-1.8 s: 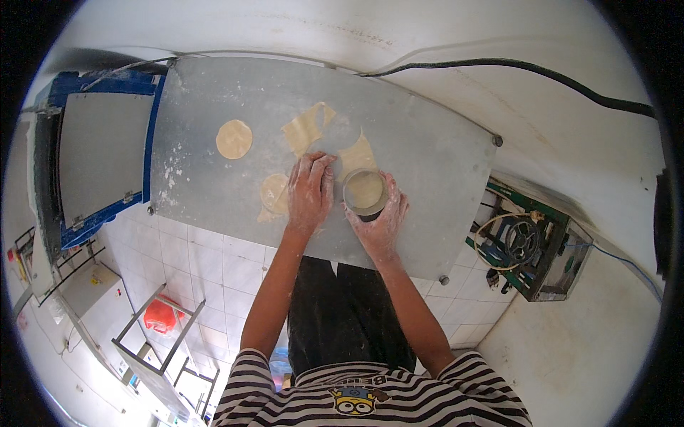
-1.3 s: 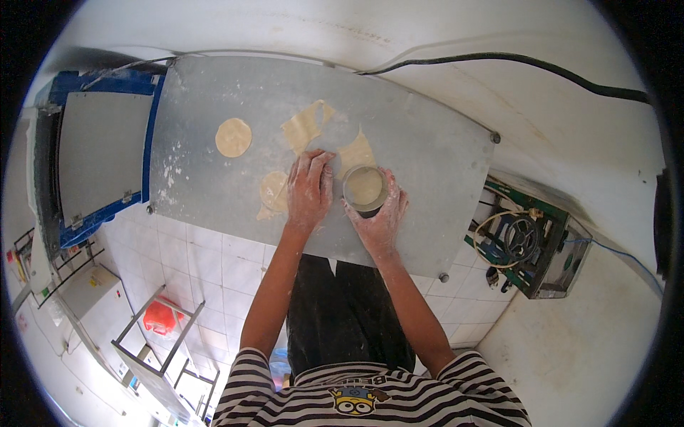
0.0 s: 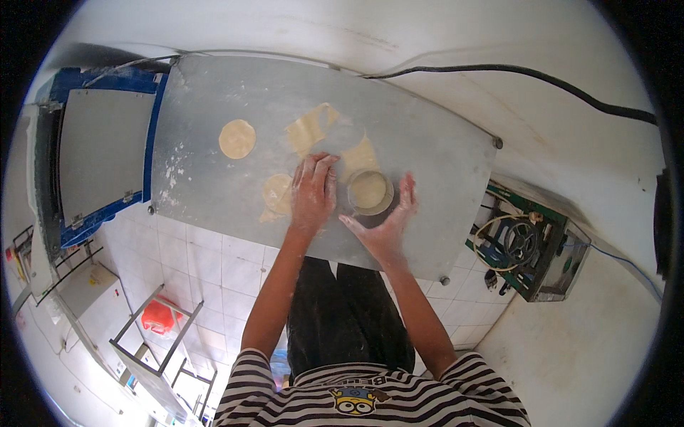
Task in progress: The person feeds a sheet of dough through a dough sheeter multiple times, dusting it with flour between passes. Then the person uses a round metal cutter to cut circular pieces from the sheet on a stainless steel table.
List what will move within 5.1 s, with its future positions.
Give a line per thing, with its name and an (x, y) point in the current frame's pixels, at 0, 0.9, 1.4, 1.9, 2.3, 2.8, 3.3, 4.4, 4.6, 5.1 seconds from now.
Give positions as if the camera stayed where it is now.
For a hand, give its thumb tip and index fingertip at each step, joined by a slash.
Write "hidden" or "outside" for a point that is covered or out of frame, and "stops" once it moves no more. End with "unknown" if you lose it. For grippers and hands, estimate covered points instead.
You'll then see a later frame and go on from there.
round metal cutter: (370, 193) (370, 193) (370, 193) (409, 171) (429, 172) stops
round dough disc: (369, 191) (369, 191) (369, 191) (369, 191) (342, 181) (258, 204) (299, 191) (290, 191) (287, 188) (247, 165)
round dough disc: (279, 193) (279, 193) (279, 193) (279, 193) (279, 193) (279, 193) hidden (286, 193) (283, 190) (245, 167)
jagged dough scrap: (360, 156) (360, 156) (360, 156) (360, 156) (363, 180) (375, 191) stops
left hand: (331, 170)/(334, 159) (231, 188)/(220, 179) (234, 186)/(223, 176) (334, 184)/(329, 162) (335, 180)/(330, 173) (253, 204)/(243, 195) (290, 187)/(287, 176) (283, 184)/(280, 172) (277, 180)/(275, 172) (236, 154)/(235, 146)
right hand: (353, 209)/(402, 180) (356, 200)/(342, 178) (348, 142)/(385, 119) (392, 180)/(435, 143) (362, 213)/(372, 176) (338, 227)/(349, 198) (311, 196)/(324, 176) (301, 193)/(310, 177) (298, 193)/(308, 178) (265, 164)/(277, 156)

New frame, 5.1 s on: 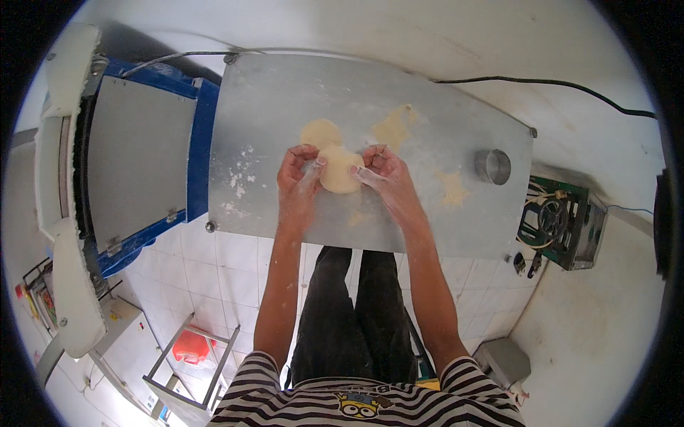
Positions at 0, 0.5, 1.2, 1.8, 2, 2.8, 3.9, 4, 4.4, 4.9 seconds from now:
round dough disc: (340, 170) (322, 140) (324, 140) (331, 146) stops
round dough disc: (340, 172) (322, 143) (325, 142) hidden hidden hidden hidden hidden hidden hidden
large dough scrap: (393, 128) (393, 128) (393, 128) (393, 128) (393, 128) (325, 225) hidden hidden (254, 274) hidden
jagged dough scrap: (453, 188) (453, 188) (453, 188) (453, 188) (441, 195) (389, 226) hidden hidden (263, 271) hidden
left hand: (320, 160)/(314, 152) (307, 139)/(305, 128) (310, 134)/(303, 121) (342, 153)/(333, 120) (347, 165)/(338, 131) (289, 242)/(307, 232) (242, 246)/(252, 224) (238, 266)/(249, 247) (253, 255)/(269, 245) (249, 241)/(253, 248)
right hand: (352, 169)/(360, 162) (338, 137)/(343, 125) (343, 128)/(350, 113) (419, 185)/(452, 177) (406, 163)/(441, 146) (393, 245)/(419, 204) (252, 273)/(245, 255) (240, 281)/(231, 265) (286, 187)/(282, 161) (258, 287)/(252, 268)

